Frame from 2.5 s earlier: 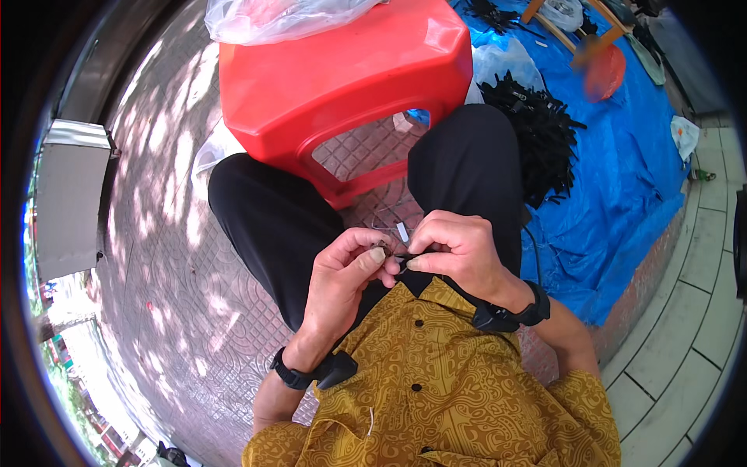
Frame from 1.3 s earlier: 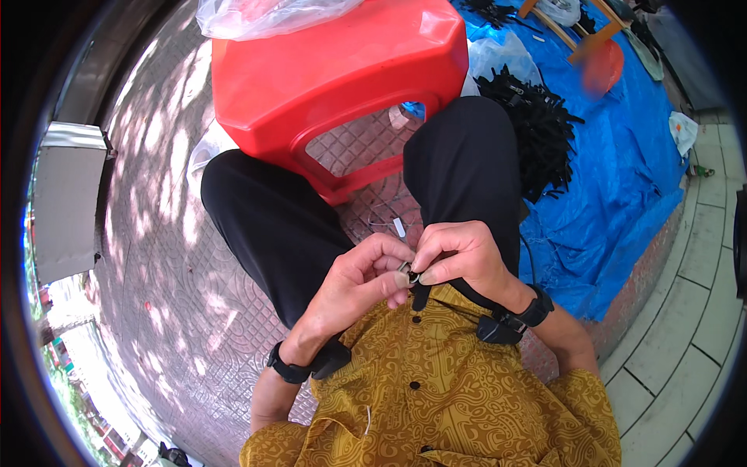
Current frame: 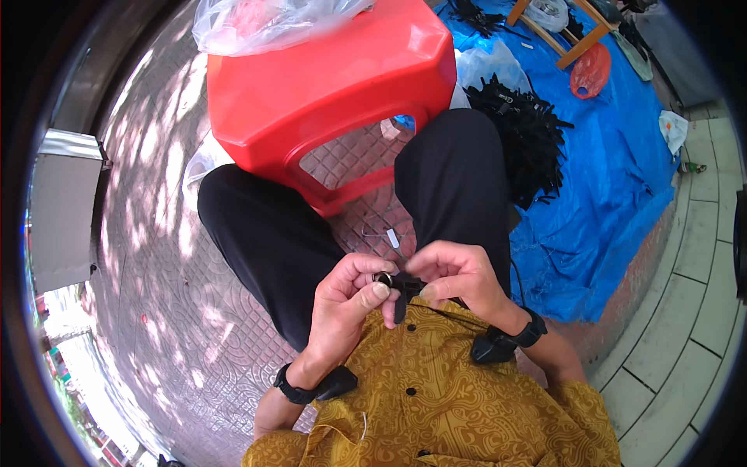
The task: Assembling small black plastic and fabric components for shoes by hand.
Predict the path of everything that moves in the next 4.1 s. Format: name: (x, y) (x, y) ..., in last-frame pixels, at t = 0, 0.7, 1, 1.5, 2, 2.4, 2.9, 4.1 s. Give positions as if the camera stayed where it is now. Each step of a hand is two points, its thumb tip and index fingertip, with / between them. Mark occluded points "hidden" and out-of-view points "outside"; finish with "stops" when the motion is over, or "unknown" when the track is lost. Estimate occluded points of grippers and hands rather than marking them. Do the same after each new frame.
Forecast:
black fabric strap with metal buckle: (399, 286) (393, 286) (400, 283) (399, 282) (423, 283) (420, 271) (408, 300) (404, 322)
left hand: (386, 287)/(388, 268) (382, 285)/(387, 264) (401, 291)/(408, 273) (394, 291)/(408, 267) (433, 299)/(438, 265) (418, 285)/(417, 260) (420, 309)/(416, 283) (414, 336)/(414, 309)
right hand: (420, 285)/(417, 272) (405, 295)/(398, 288) (413, 292)/(412, 285) (408, 288)/(406, 289) (423, 292)/(424, 287) (423, 277)/(429, 255) (429, 284)/(432, 275) (426, 335)/(431, 328)

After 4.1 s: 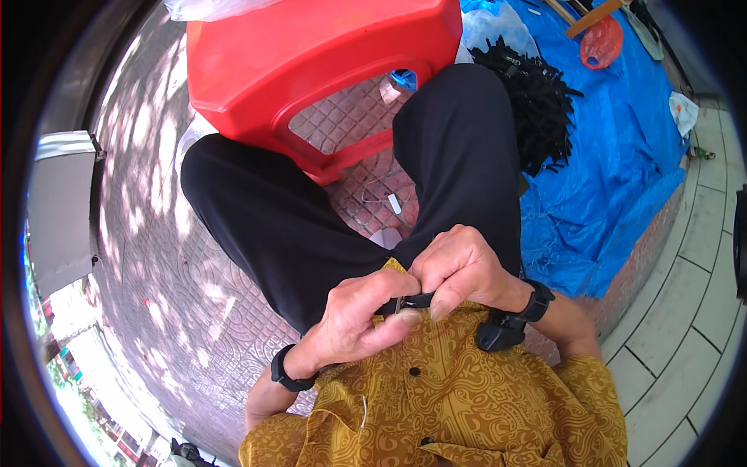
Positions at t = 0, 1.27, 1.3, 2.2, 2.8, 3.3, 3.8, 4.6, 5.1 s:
black fabric strap with metal buckle: (406, 302) (422, 281) (423, 280) (430, 282) (419, 295) (425, 276) (423, 261) (427, 259) (422, 278)
left hand: (416, 317)/(417, 288) (402, 285)/(414, 264) (404, 284)/(415, 264) (420, 293)/(425, 270) (429, 307)/(423, 278) (403, 284)/(414, 254) (408, 269)/(413, 249) (412, 259)/(416, 246) (414, 281)/(414, 261)
right hand: (430, 318)/(435, 308) (437, 312)/(443, 286) (438, 309)/(443, 285) (429, 303)/(445, 278) (433, 316)/(436, 292) (432, 309)/(439, 273) (438, 285)/(439, 267) (442, 292)/(445, 262) (427, 312)/(455, 298)

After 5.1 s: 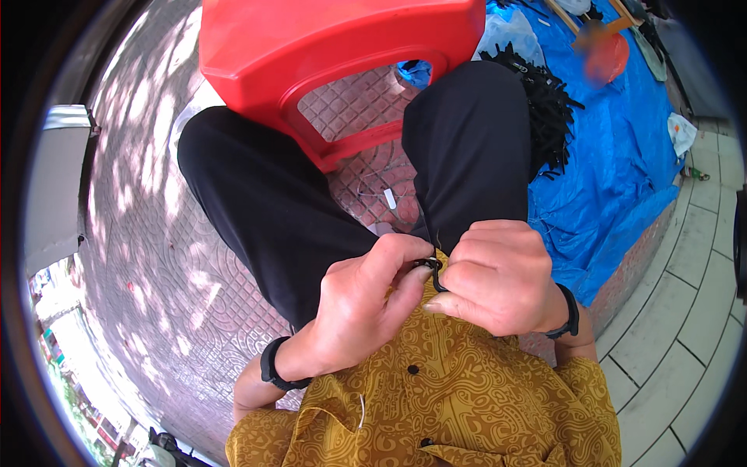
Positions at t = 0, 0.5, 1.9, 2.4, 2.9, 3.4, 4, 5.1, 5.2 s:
black fabric strap with metal buckle: (431, 267) (420, 278) (419, 224) (422, 225) (426, 231) (439, 242) (600, 141) hidden hidden
red plastic stool: (340, 47) (340, 47) (340, 47) (340, 47) (340, 47) (340, 47) (340, 47) (353, 56) (350, 55)
left hand: (420, 271)/(423, 249) (414, 277)/(417, 261) (413, 237)/(423, 196) (409, 231)/(418, 204) (410, 235)/(418, 214) (427, 262)/(434, 244) (376, 258)/(381, 226) (206, 19)/(205, 19) (213, 20)/outside
right hand: (434, 304)/(465, 289) (438, 308)/(445, 281) (431, 229)/(420, 219) (436, 235)/(431, 228) (434, 234)/(440, 222) (446, 256)/(434, 231) (599, 134)/(611, 144) (473, 7)/(453, 8) (470, 1)/(448, 2)

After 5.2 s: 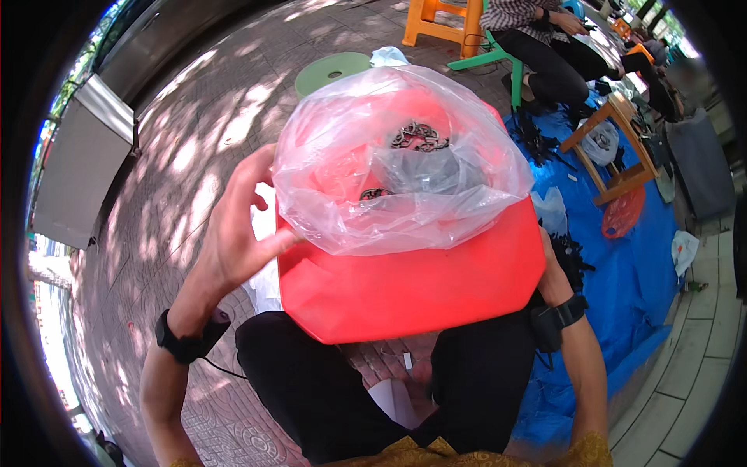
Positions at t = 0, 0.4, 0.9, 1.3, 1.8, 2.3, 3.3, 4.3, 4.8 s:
red plastic stool: (409, 259) (413, 243) (409, 250) (412, 223) (331, 203) (273, 187) (267, 200) stops
small clear bag of metal buckles: (400, 161) (488, 133) (416, 154) (456, 115) (285, 116) (208, 107) (183, 129) stops
large translucent plastic bag: (264, 271) (264, 271) (264, 271) (264, 271) (264, 271) (264, 271) (228, 295) (231, 355) (392, 246)
left hand: (294, 215)/(281, 152) (312, 101)/(323, 101) (278, 191)/(296, 203) (293, 152)/(319, 156) (211, 211)/(227, 211) (185, 237)/(196, 236) (269, 322)/(260, 328) (189, 374)/(199, 332) unknown
right hand: (525, 225)/(507, 221) (523, 227)/(505, 219) (527, 224)/(507, 218) (543, 219)/(525, 214) (454, 152)/(431, 154) (426, 170)/(416, 151) (443, 299)/(437, 285) (512, 381)/(520, 367) (472, 423)/(471, 417)

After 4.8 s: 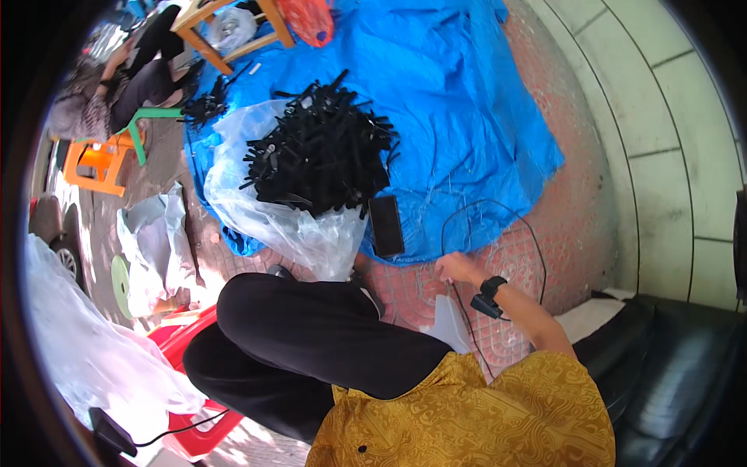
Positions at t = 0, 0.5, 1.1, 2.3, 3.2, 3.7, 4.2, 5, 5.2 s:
large translucent plastic bag: (165, 347) (143, 221) (192, 215) stops
right hand: (444, 278)/(440, 274) (452, 310)/(448, 304) (434, 281)/(432, 272) (426, 255)/(419, 250) (437, 268)/(434, 264) (437, 244)/(436, 238) (413, 244)/(415, 240) (426, 258)/(424, 256) (435, 244)/(434, 241)

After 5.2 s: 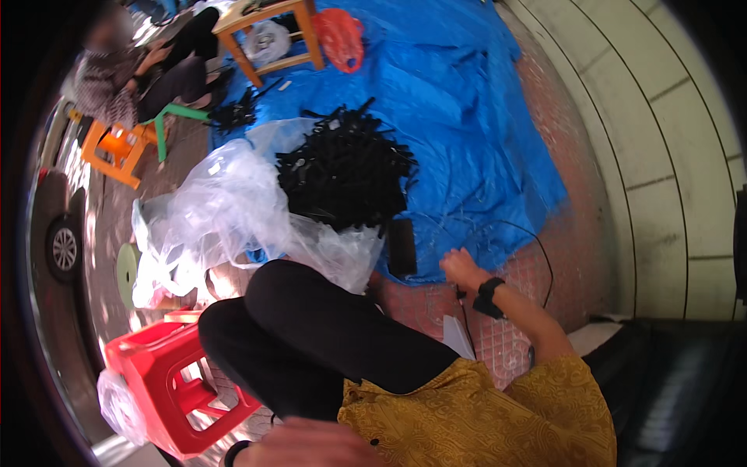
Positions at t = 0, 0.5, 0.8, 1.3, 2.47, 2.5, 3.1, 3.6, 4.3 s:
black smartphone: (402, 246) (402, 246) (402, 246) (402, 246) (407, 248) (409, 248) (448, 237) (418, 223) (434, 221)
left hand: outside (215, 328)/(213, 313) (213, 323)/(213, 313) (221, 321)/(220, 312) (197, 205)/(199, 207) (212, 221)/(213, 222) (231, 286)/(232, 281) (211, 298)/(217, 293) (217, 315)/(222, 309)
right hand: (451, 271)/(449, 269) (520, 314)/(524, 309) (484, 323)/(485, 315) (435, 287)/(432, 279) (417, 255)/(424, 253) (417, 254)/(425, 252) (456, 240)/(458, 236) (433, 227)/(432, 222) (443, 222)/(447, 218)

